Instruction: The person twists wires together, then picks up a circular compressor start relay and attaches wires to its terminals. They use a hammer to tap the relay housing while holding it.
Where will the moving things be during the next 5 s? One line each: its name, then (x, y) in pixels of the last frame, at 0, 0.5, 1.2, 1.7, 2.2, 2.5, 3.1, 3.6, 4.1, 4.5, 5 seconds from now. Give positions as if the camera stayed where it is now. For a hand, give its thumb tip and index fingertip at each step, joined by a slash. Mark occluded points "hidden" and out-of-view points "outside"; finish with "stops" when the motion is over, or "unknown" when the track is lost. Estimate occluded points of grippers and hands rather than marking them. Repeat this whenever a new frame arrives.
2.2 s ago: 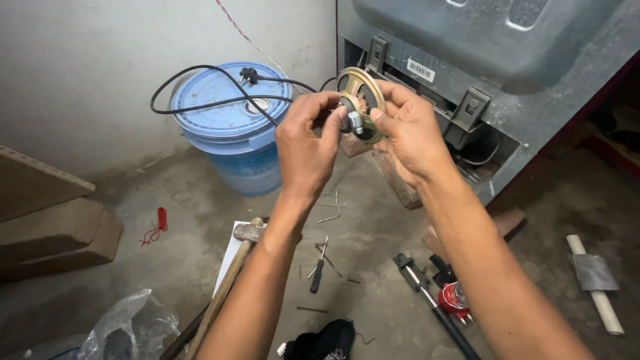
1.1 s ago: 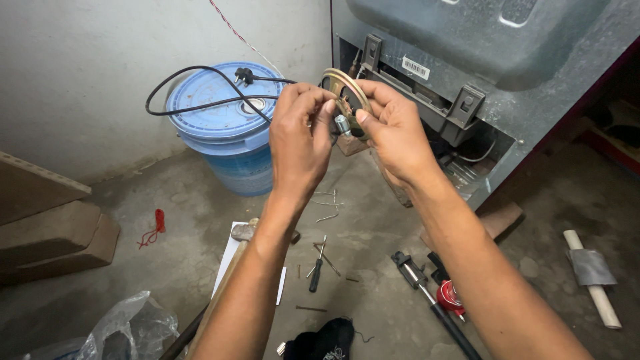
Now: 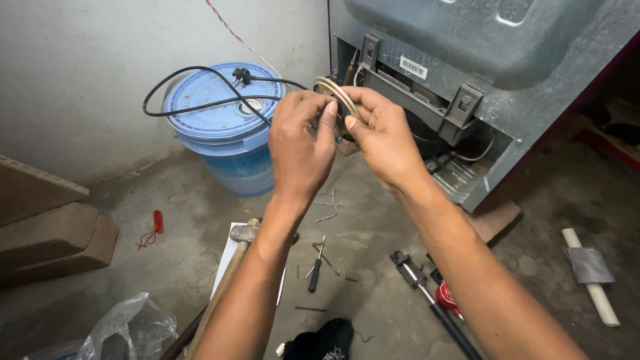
small round speaker with brass-colored frame: (338, 104) (344, 110) (338, 128) (350, 171) (355, 228) (351, 231) (347, 230) (346, 231) (346, 231) (345, 231) (353, 226)
claw hammer with dark metal handle: (188, 332) (188, 332) (188, 332) (188, 332) (188, 332) (188, 332) (188, 332) (188, 332) (188, 332) (188, 332) (283, 224)
sledge hammer with wooden handle: (227, 278) (227, 278) (227, 278) (227, 278) (227, 278) (227, 278) (233, 263) (211, 277) (184, 271) (207, 270) (207, 270)
left hand: (334, 106)/(331, 101) (300, 117)/(302, 111) (307, 234)/(309, 237) (309, 244)/(312, 243) (305, 234)/(306, 231) (277, 242)/(273, 236) (240, 255)/(231, 247) (225, 258)/(216, 261) (198, 262)/(196, 262) (225, 253)/(223, 245) (273, 248)/(268, 247)
right hand: (344, 116)/(332, 93) (354, 111)/(345, 90) (352, 125)/(343, 109) (364, 169)/(357, 159) (358, 223)/(357, 220) (354, 227)/(354, 221) (346, 231)/(346, 227) (346, 232)/(345, 227) (346, 233)/(345, 229) (345, 232)/(346, 228) (352, 229)/(351, 223)

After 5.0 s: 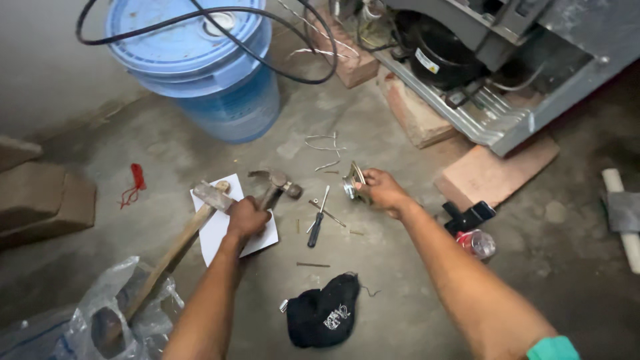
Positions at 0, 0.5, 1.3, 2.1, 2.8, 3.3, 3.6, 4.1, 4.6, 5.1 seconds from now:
small round speaker with brass-colored frame: (356, 183) (361, 187) (361, 183) stops
claw hammer with dark metal handle: (259, 213) (320, 205) (348, 207) (343, 201) (341, 202) (340, 203) (339, 211) (341, 211) (344, 208) (343, 201)
left hand: (266, 214)/(261, 213) (322, 188)/(315, 178) (334, 206)/(327, 189) (334, 200)/(329, 184) (334, 203)/(330, 188) (334, 207)/(329, 195) (334, 211)/(330, 198) (333, 214)/(328, 201) (335, 208)/(328, 194) (334, 200)/(326, 185)
right hand: (355, 187)/(354, 180) (361, 187)/(357, 182) (362, 182)/(357, 187) (364, 180)/(357, 183) (364, 179)/(357, 184) (361, 181)/(355, 187) (361, 180)/(356, 187) (363, 180)/(358, 185) (367, 197)/(367, 173) (373, 181)/(375, 170)

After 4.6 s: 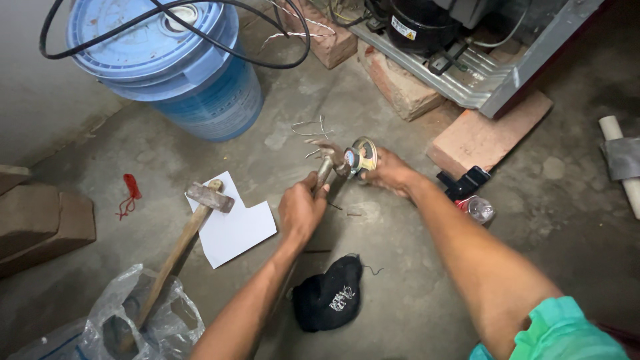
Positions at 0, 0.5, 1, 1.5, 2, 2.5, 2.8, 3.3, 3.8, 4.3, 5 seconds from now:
small round speaker with brass-colored frame: (361, 158) (357, 158) (361, 162) (348, 153) (346, 156) (349, 155) (348, 154) (347, 152) stops
claw hammer with dark metal handle: (319, 184) (317, 176) (319, 180) (312, 174) (303, 182) (313, 173) (313, 172) (315, 160) stops
left hand: (325, 188)/(317, 175) (323, 180)/(314, 166) (325, 186)/(318, 174) (318, 182)/(309, 169) (313, 179)/(312, 186) (319, 178)/(311, 169) (318, 177)/(308, 163) (321, 166)/(312, 151) (324, 166)/(317, 151) (322, 167)/(315, 153) (319, 165)/(312, 151)
right hand: (360, 174)/(357, 150) (365, 157)/(366, 145) (364, 163)/(360, 154) (359, 164)/(361, 163) (359, 162)/(362, 162) (358, 162)/(359, 158) (358, 161)/(360, 158) (355, 160)/(358, 157) (353, 160)/(359, 159) (353, 161)/(356, 159) (352, 160)/(354, 156)

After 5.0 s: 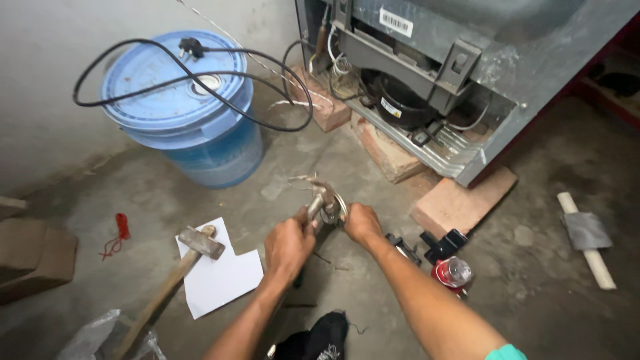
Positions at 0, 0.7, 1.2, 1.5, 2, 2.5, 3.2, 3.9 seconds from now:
small round speaker with brass-colored frame: (336, 208) (337, 202) (335, 193) (338, 176) (334, 70) (335, 51) (344, 61) (381, 58)
claw hammer with dark metal handle: (311, 213) (307, 207) (305, 200) (301, 200) (249, 133) (286, 129) (251, 110) (279, 96)
left hand: (313, 223)/(307, 209) (311, 218)/(302, 203) (309, 215)/(302, 198) (308, 213)/(301, 202) (264, 161)/(240, 130) (293, 154)/(268, 120) (270, 142)/(236, 102) (297, 138)/(263, 94)
right hand: (343, 218)/(345, 214) (339, 212)/(341, 210) (339, 201)/(340, 201) (344, 183)/(345, 182) (347, 97)/(351, 99) (349, 79)/(353, 81) (372, 45)/(357, 52) (446, 19)/outside

